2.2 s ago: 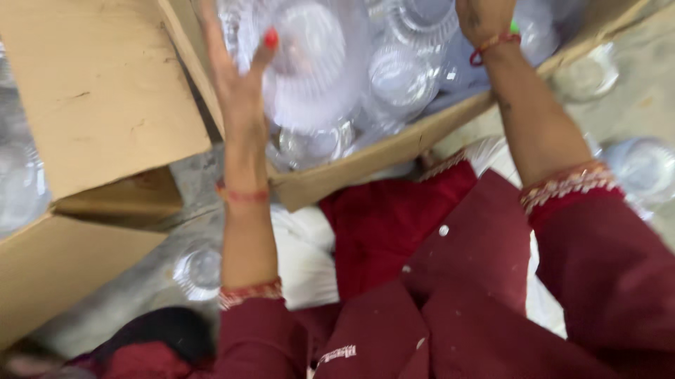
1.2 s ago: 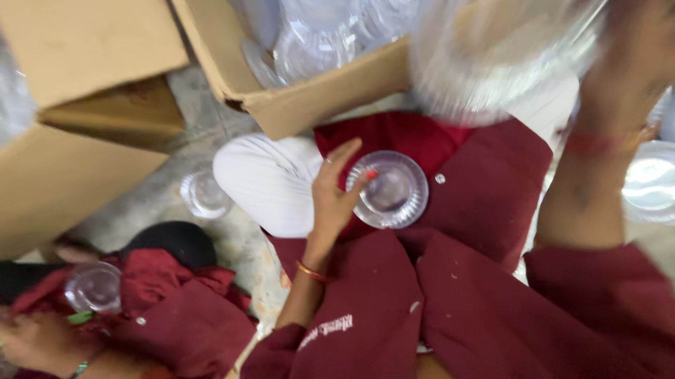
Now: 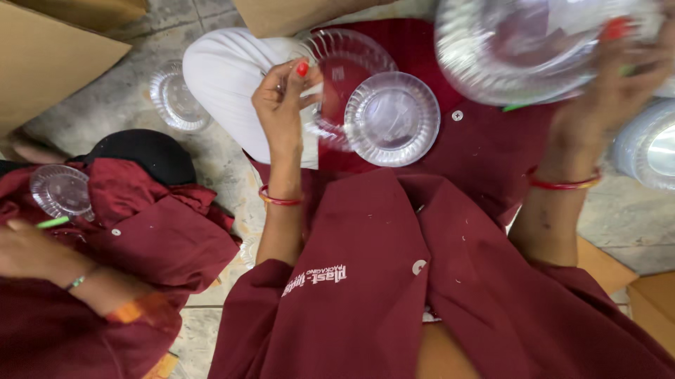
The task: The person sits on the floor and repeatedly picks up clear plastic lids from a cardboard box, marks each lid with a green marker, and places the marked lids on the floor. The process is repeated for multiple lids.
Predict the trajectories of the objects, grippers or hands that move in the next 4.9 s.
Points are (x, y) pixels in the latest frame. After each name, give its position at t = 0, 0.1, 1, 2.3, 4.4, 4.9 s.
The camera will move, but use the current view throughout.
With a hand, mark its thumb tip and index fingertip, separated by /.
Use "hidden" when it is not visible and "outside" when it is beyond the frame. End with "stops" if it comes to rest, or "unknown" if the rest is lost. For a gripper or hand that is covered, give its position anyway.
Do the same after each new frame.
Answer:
green marker-like cutter: (519, 104) (534, 94) (496, 102) (528, 98) hidden hidden
bunch of clear plastic lids: (533, 37) (584, 34) (408, 74) (467, 53) hidden hidden
clear plastic lid: (340, 88) (347, 107) hidden hidden hidden hidden
left hand: (305, 70)/(313, 66) (321, 77)/(324, 71) (361, 66)/(345, 35) (366, 85)/(357, 40) (411, 65)/(412, 35) (384, 51)/(396, 25)
right hand: (607, 41)/(625, 29) (651, 41)/(648, 32) (466, 69)/(475, 44) (550, 37)/(566, 16) outside unknown

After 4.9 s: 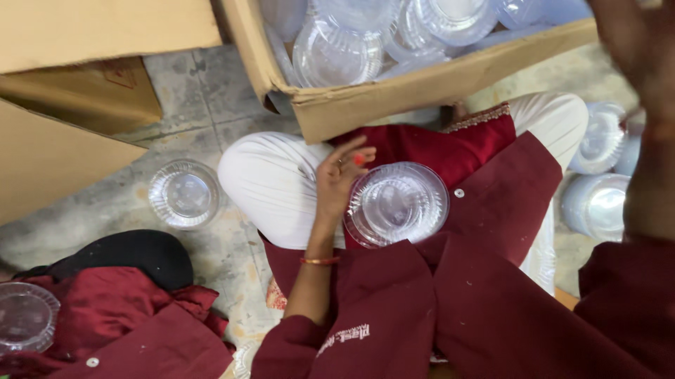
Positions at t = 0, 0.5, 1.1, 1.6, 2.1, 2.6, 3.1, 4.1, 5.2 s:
green marker-like cutter: hidden (523, 186) (462, 206) (476, 196) (472, 192) (460, 202) (479, 197) hidden (441, 158)
bunch of clear plastic lids: (435, 94) (409, 159) (401, 169) (431, 144) (423, 145) (417, 142) (422, 159) (418, 168) (362, 155)
clear plastic lid: hidden hidden hidden hidden hidden (392, 154) (261, 149) (256, 177) (294, 166)
left hand: (360, 156)/(365, 135) (360, 160)/(370, 137) (348, 166)/(348, 150) (298, 159)/(305, 150) (376, 172)/(364, 166) (351, 171)/(356, 172) (228, 172)/(231, 160) (240, 194)/(216, 173) (291, 179)/(288, 175)

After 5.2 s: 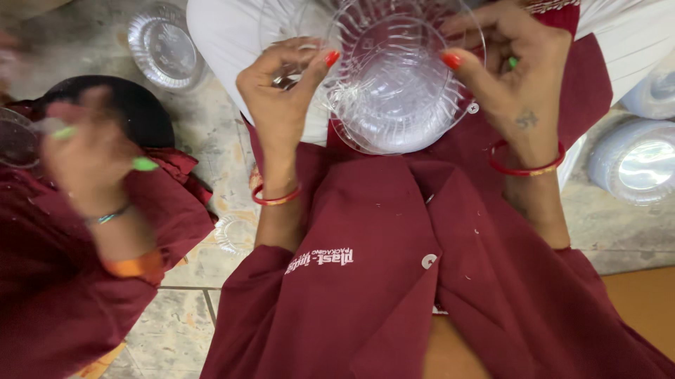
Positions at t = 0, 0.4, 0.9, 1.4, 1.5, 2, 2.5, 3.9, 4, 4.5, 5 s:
green marker-like cutter: (512, 63) (491, 82) (521, 82) (552, 81) (550, 82) (543, 83) (579, 40) (526, 89) (527, 88) (561, 72) (550, 70)
bunch of clear plastic lids: (406, 58) (386, 70) (425, 105) (442, 69) hidden hidden hidden hidden hidden hidden hidden
clear plastic lid: (316, 42) (283, 53) (302, 26) (280, 29) (293, 26) (370, 31) (455, 59) (463, 89) (464, 88) (451, 94) (450, 96)
left hand: (311, 58)/(308, 53) (291, 38)/(289, 39) (253, 33)/(251, 30) (260, 39)/(251, 12) (270, 37)/(257, 6) (325, 44)/outside (408, 60)/(419, 22) (445, 95)/(460, 89) (445, 98)/(459, 91) (427, 90)/(442, 42) (432, 96)/(449, 48)
right hand: (467, 37)/(470, 23) (459, 63)/(458, 40) (470, 73)/(482, 38) (500, 56)/(503, 24) (488, 80)/(488, 45) (507, 73)/(547, 29) (541, 34)/(542, 14) (534, 136)/(506, 95) (532, 135)/(504, 85) (516, 60)/(523, 42) (509, 58)/(518, 51)

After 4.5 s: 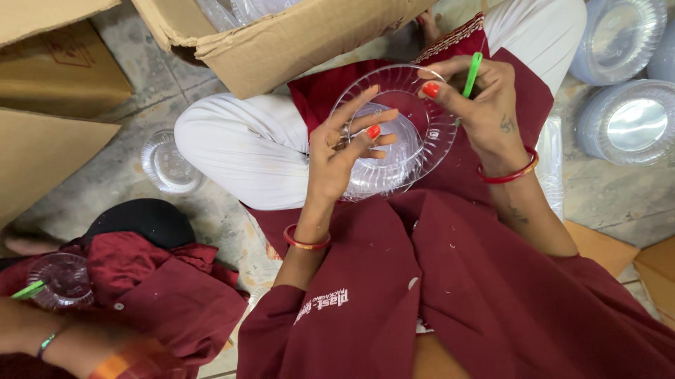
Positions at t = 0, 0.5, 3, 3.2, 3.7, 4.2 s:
green marker-like cutter: (470, 82) (465, 82) outside (563, 82) (541, 110) (565, 121)
clear plastic lid: hidden hidden hidden (384, 25) (367, 75) hidden
clear plastic lid: hidden hidden hidden (425, 46) (429, 71) (458, 63)
left hand: (372, 129)/(371, 90) (377, 132)/(377, 93) (334, 126)/(329, 89) (298, 91)/(314, 39) (314, 91)/(332, 56) (314, 144)/(295, 108)
right hand: (431, 85)/(431, 70) (429, 84)/(434, 76) outside (501, 77)/(488, 64) (485, 87)/(473, 90) (514, 83)/(499, 95)

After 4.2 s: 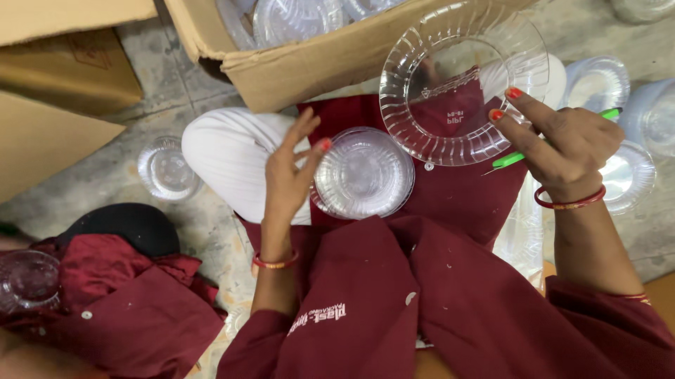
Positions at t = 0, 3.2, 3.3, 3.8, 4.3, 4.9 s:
green marker-like cutter: (554, 139) outside (575, 94) (485, 223) (441, 224) (474, 149)
clear plastic lid: hidden hidden outside (372, 136) (254, 157) (380, 174)
clear plastic lid: hidden hidden hidden (412, 177) (368, 185) hidden
left hand: (322, 146)/(308, 111) (339, 126)/(307, 93) (326, 160)/(322, 100) (308, 152)/(326, 123) (209, 178)/(206, 150) (277, 198)/(246, 177)
right hand: (510, 103)/(497, 112) outside (560, 18)/(561, 15) (450, 213)/(446, 197) (418, 233)/(413, 216) (448, 153)/(462, 121)

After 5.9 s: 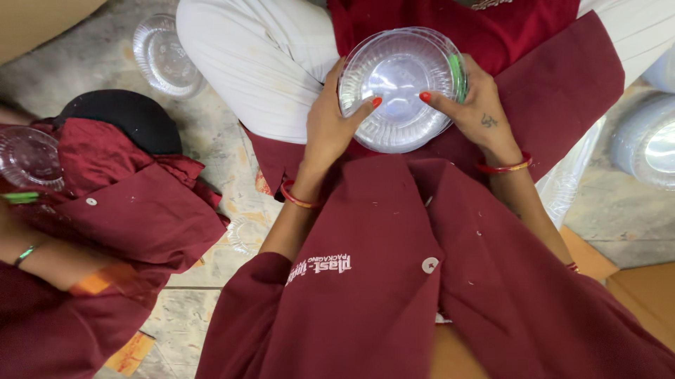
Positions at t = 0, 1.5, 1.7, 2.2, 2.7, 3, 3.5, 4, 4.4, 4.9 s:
stack of clear plastic lids: (402, 89) (404, 103) stops
green marker-like cutter: (457, 76) (457, 71) (462, 71) (442, 55) outside (596, 32) (503, 86) (497, 91) (507, 88) (498, 66)
clear plastic lid: hidden (404, 74) (401, 70) (404, 76) (514, 34) (461, 42) (452, 54) (449, 70) (439, 49) (444, 72)
left hand: (376, 105)/(343, 57) (395, 134)/(385, 87) (393, 129)/(385, 85) (392, 131)/(384, 92) (398, 122)/(339, 43) (411, 67)/(419, 15) (396, 81)/(423, 47) (403, 76)/(439, 59) (410, 73)/(436, 58) (428, 97)/(444, 92)
right hand: (423, 98)/(435, 62) (451, 76)/(428, 80) (441, 73)/(431, 73) (421, 63)/(433, 53) (605, 3)/(610, 3) (633, 3)/outside (531, 37)/(487, 71) (530, 43)/(496, 87) (540, 58)/(496, 97) (504, 120)/(481, 69)

